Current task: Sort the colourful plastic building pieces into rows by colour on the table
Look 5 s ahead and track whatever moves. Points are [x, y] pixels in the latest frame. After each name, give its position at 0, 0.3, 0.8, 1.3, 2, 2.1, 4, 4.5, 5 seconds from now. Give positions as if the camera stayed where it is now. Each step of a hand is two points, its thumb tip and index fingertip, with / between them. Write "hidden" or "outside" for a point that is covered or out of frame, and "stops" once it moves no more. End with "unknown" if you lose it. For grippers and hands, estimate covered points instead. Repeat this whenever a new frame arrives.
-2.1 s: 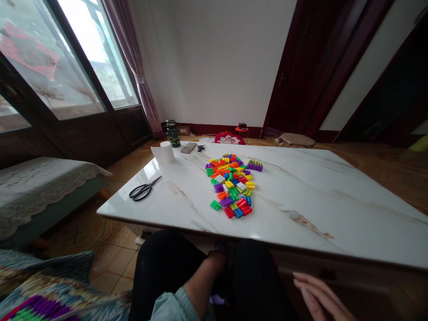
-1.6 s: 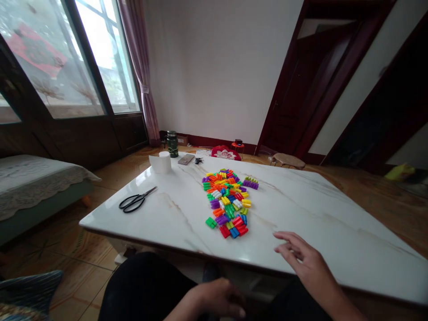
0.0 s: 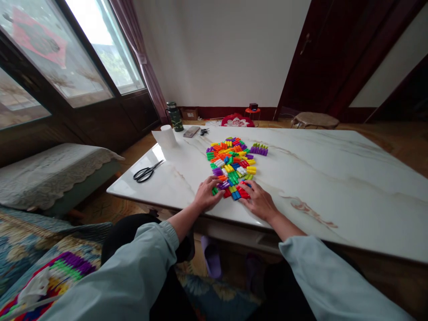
green building piece: hidden hidden hidden hidden hidden hidden [253, 162] [238, 165] [261, 151]
left hand: [223, 191]/[223, 183] [222, 191]/[223, 183] [218, 192]/[222, 183] [229, 194]/[232, 185] stops
right hand: [241, 197]/[239, 185] [241, 198]/[239, 185] [244, 197]/[241, 178] [243, 178]/[240, 176] [235, 182]/[230, 176] [236, 183]/[229, 175] [251, 163]/[250, 166] [242, 168]/[242, 166] [263, 153]/[265, 153]

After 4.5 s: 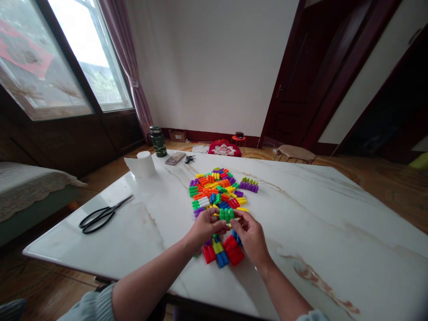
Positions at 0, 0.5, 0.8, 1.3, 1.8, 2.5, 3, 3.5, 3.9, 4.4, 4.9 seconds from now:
green building piece: [227, 215] [252, 189] [247, 190] stops
green building piece: hidden hidden hidden [216, 199] [219, 191] [247, 214] [242, 215] [260, 196] stops
red building piece: [236, 256] [236, 256] [236, 256] [236, 256] [236, 256] [236, 256] [236, 256] [236, 256] [236, 256] [235, 259] [236, 243]
blue building piece: [222, 259] [222, 259] [222, 259] [222, 259] [222, 259] [222, 259] [222, 259] [222, 259] [222, 259] [222, 259] [219, 235]
left hand: [232, 221]/[224, 216] [223, 224]/[228, 222] [222, 227]/[228, 224] [219, 218]/[224, 204] [223, 208]/[225, 196] [247, 220]/[241, 212] [247, 221]/[238, 217] [242, 223]/[243, 222] [240, 222]/[241, 221] [219, 257]/[227, 225] [221, 243]/[230, 224]
right hand: [232, 218]/[231, 212] [254, 191]/[256, 191] [249, 191]/[250, 189] [255, 214]/[257, 212] [253, 218]/[254, 217] [247, 217]/[247, 216] [245, 220]/[245, 217] [264, 196]/[261, 194] [261, 194]/[261, 190] [233, 254]/[234, 212] [227, 249]/[228, 221]

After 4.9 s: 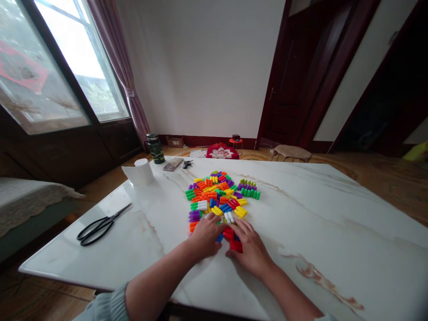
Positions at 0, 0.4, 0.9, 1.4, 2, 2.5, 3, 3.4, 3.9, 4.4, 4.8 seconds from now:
white building piece: [203, 205] [203, 205] hidden hidden [232, 230] [231, 228] [245, 218] [266, 212] [247, 199] stops
blue building piece: [219, 238] [215, 236] [209, 234] stops
left hand: [221, 247]/[229, 226] [218, 235]/[227, 230] [208, 213]/[215, 204] [201, 213]/[211, 205] [224, 230]/[231, 231] [226, 230]/[231, 229] [223, 224]/[228, 217] [201, 240]/[204, 214] [202, 249]/[209, 218] stops
right hand: [228, 252]/[227, 224] [233, 241]/[227, 225] [235, 229]/[232, 220] [235, 232]/[230, 226] [231, 235]/[229, 221] [233, 231]/[231, 226] [247, 219]/[248, 217] [268, 211]/[269, 211] [252, 200]/[251, 198] [256, 204]/[256, 199] [264, 238]/[261, 238]

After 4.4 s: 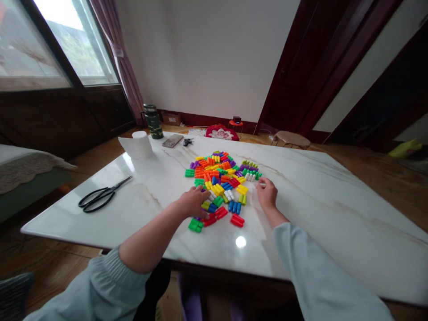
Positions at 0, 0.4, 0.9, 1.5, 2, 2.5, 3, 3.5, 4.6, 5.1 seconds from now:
left hand: [207, 220]/[211, 195] [207, 219]/[211, 196] [207, 219]/[211, 195] [208, 220]/[211, 195] [207, 221]/[211, 194] [209, 221]/[211, 194] [209, 221]/[210, 194] [212, 223]/[211, 193] [211, 220]/[211, 192] [203, 193]/[208, 187]
right hand: [257, 185]/[257, 181] [263, 215]/[259, 214] [261, 215]/[255, 212] [262, 216]/[254, 211] [262, 215]/[254, 211] [262, 214]/[255, 211] [261, 214]/[256, 211] [262, 214]/[256, 212] [262, 214]/[255, 211] [242, 193]/[238, 190]

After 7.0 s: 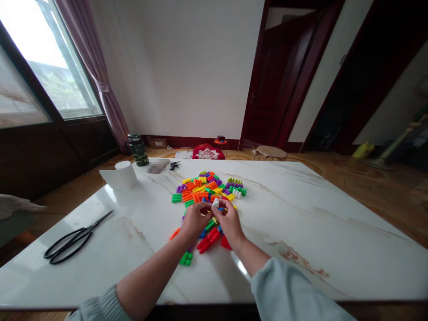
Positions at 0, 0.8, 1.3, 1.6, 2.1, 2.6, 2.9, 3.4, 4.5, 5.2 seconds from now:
white building piece: [216, 204] [242, 197] [246, 194] stops
white building piece: hidden hidden hidden hidden hidden hidden [207, 204] [223, 194] [236, 195] [234, 196]
left hand: [212, 212]/[216, 210] [213, 215]/[217, 215] [210, 216]/[215, 216] [210, 216]/[215, 216] [198, 216]/[204, 212] [196, 222]/[204, 218] [208, 207]/[206, 203] [212, 204]/[208, 204] [206, 205]/[206, 205] [200, 223]/[211, 214]
right hand: [212, 206]/[215, 202] [239, 198]/[243, 197] [242, 195]/[247, 192] [244, 194]/[249, 193] [245, 195]/[249, 194] [216, 206]/[214, 202] [209, 206]/[209, 202] [224, 196]/[225, 195] [236, 197]/[235, 196] [235, 197]/[234, 197]

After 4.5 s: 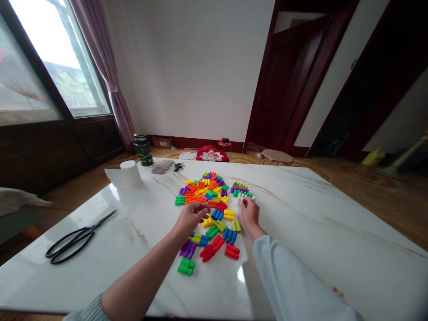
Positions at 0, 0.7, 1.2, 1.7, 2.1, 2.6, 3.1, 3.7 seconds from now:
yellow building piece: [229, 215] [229, 215] [229, 219] [228, 217] [219, 216] [216, 214] [238, 200] [251, 202]
left hand: [211, 210]/[211, 210] [203, 229]/[215, 219] [203, 229]/[208, 226] [209, 227]/[211, 216] [220, 221]/[216, 213] [213, 216]/[210, 217] [207, 214]/[208, 209] [210, 225]/[208, 212]
right hand: [241, 203]/[240, 201] [241, 203]/[239, 202] [227, 217]/[225, 205] [226, 217]/[227, 209] [215, 207]/[219, 208] [209, 212]/[211, 211] [233, 202]/[237, 199] [249, 205]/[252, 202]

